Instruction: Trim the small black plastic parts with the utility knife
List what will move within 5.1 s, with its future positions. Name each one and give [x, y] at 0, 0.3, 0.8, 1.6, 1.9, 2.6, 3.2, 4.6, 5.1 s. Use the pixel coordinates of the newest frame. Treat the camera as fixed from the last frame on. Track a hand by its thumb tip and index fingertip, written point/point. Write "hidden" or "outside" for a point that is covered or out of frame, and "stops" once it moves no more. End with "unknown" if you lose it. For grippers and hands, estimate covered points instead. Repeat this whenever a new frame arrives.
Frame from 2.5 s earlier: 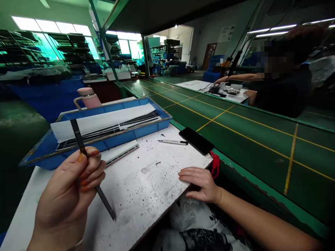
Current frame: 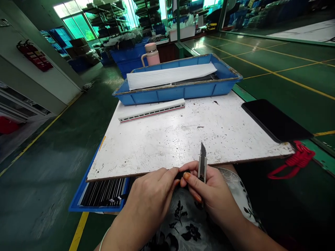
long black plastic strip: [178, 177] [176, 182] [167, 184] [165, 182] [164, 185] [161, 199] [161, 208] [171, 182] [164, 191]
metal utility knife: [202, 169] [205, 171] [197, 175] [188, 170] [188, 171] [187, 177] [188, 183] [192, 176] [187, 176]
left hand: [175, 183]/[183, 172] [177, 184]/[184, 180] [170, 179]/[176, 183] [167, 178]/[173, 181] [167, 179]/[174, 183] [171, 185]/[178, 193] [171, 192]/[182, 203] [172, 178]/[173, 191] [172, 176]/[177, 181]
right hand: [184, 170]/[180, 169] [187, 173]/[184, 167] [194, 181]/[185, 168] [191, 179]/[181, 162] [188, 176]/[179, 162] [177, 174]/[177, 179] [178, 180]/[176, 185] [182, 181]/[180, 182] unknown

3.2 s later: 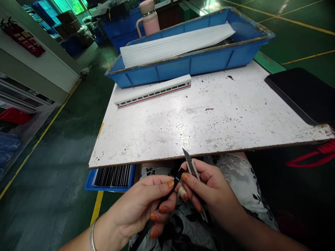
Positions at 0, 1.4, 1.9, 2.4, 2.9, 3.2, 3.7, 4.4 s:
long black plastic strip: [162, 200] [174, 171] [166, 180] [172, 163] stops
metal utility knife: [193, 174] [198, 168] [191, 169] [186, 169] [185, 165] [185, 167] [185, 168] [185, 165]
left hand: [173, 183]/[186, 194] [175, 167]/[176, 181] [174, 164]/[181, 169] [174, 162]/[176, 172] [172, 163]/[176, 175] [172, 162]/[176, 174] [173, 161]/[173, 176] [172, 161]/[173, 176]

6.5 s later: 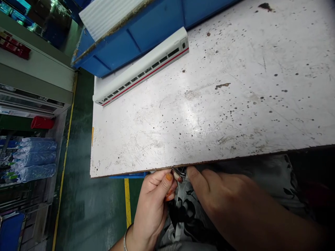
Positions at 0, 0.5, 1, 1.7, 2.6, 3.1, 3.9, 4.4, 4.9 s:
long black plastic strip: [172, 172] [172, 172] [165, 188] [155, 221] [159, 207] [159, 209] [156, 236] [156, 223] [158, 211]
left hand: [173, 173]/[176, 186] [173, 171]/[178, 186] [168, 171]/[175, 187] [166, 177]/[176, 189] [169, 171]/[175, 186] [169, 171]/[174, 186] [170, 179]/[179, 199] [170, 175]/[176, 186] [171, 172]/[177, 184]
right hand: [209, 192]/[194, 188] [204, 195]/[197, 193] [202, 186]/[195, 190] [192, 182]/[191, 185] [208, 194]/[192, 197] [207, 191]/[190, 188] [190, 186]/[188, 191] [195, 183]/[192, 190] [203, 188]/[191, 191]

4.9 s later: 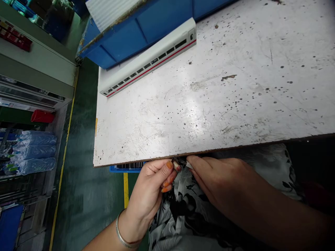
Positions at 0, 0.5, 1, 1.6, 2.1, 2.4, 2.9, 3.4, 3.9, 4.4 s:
long black plastic strip: [162, 195] [163, 192] [160, 203] [167, 208] [163, 197] [163, 193] [164, 192] [164, 189] stops
metal utility knife: [189, 165] [187, 164] [193, 166] [199, 170] [192, 168] [191, 169] [189, 167] stops
left hand: [175, 160]/[180, 172] [175, 159]/[180, 173] [171, 162]/[178, 181] [185, 177]/[186, 186] [177, 163]/[182, 173] [175, 162]/[181, 172] [174, 161]/[179, 175] [174, 159]/[171, 179] [174, 159]/[179, 174] [173, 159]/[179, 173]
right hand: [205, 177]/[194, 179] [207, 172]/[192, 168] [191, 169]/[189, 178] [186, 172]/[182, 174] [204, 175]/[198, 183] [211, 179]/[195, 181] [209, 178]/[198, 182] [209, 181]/[198, 184] [207, 183]/[199, 184] [208, 178]/[197, 181]

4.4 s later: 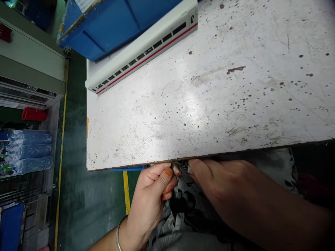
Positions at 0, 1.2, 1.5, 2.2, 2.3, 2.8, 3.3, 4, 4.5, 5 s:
long black plastic strip: [162, 199] [163, 201] [163, 202] [164, 202] [164, 202] [163, 203] [163, 203] [153, 227] [154, 223] [154, 217]
left hand: [173, 165]/[179, 179] [173, 165]/[180, 179] [173, 164]/[180, 178] [173, 164]/[180, 178] [173, 164]/[180, 178] [174, 165]/[180, 176] [174, 165]/[181, 176] [163, 169]/[172, 185] [169, 168]/[173, 181] [168, 166]/[174, 180]
right hand: [211, 184]/[199, 188] [212, 190]/[204, 194] [211, 185]/[203, 191] [211, 191]/[204, 196] [211, 189]/[204, 193] [211, 184]/[201, 189] [212, 183]/[203, 190] [207, 176]/[200, 180] [201, 179]/[197, 186] [205, 184]/[198, 191]

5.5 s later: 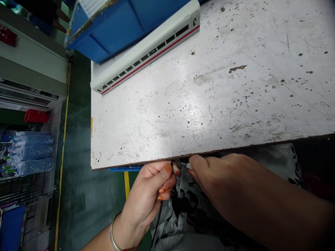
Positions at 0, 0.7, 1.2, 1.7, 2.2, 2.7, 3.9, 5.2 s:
long black plastic strip: [161, 204] [164, 201] [164, 200] [164, 200] [164, 200] [162, 208] [162, 218] [139, 207]
metal utility knife: [189, 166] [188, 166] [189, 166] [189, 166] [188, 166] [188, 166] [196, 166] [197, 173]
left hand: [174, 162]/[178, 177] [173, 162]/[179, 175] [173, 161]/[179, 176] [173, 161]/[179, 175] [173, 162]/[179, 175] [170, 163]/[175, 177] [179, 181]/[184, 188] [174, 181]/[177, 180]
right hand: [213, 191]/[200, 191] [211, 192]/[200, 189] [212, 191]/[202, 193] [211, 197]/[204, 196] [211, 194]/[206, 197] [213, 177]/[203, 186] [194, 168]/[200, 179] [193, 178]/[200, 189]

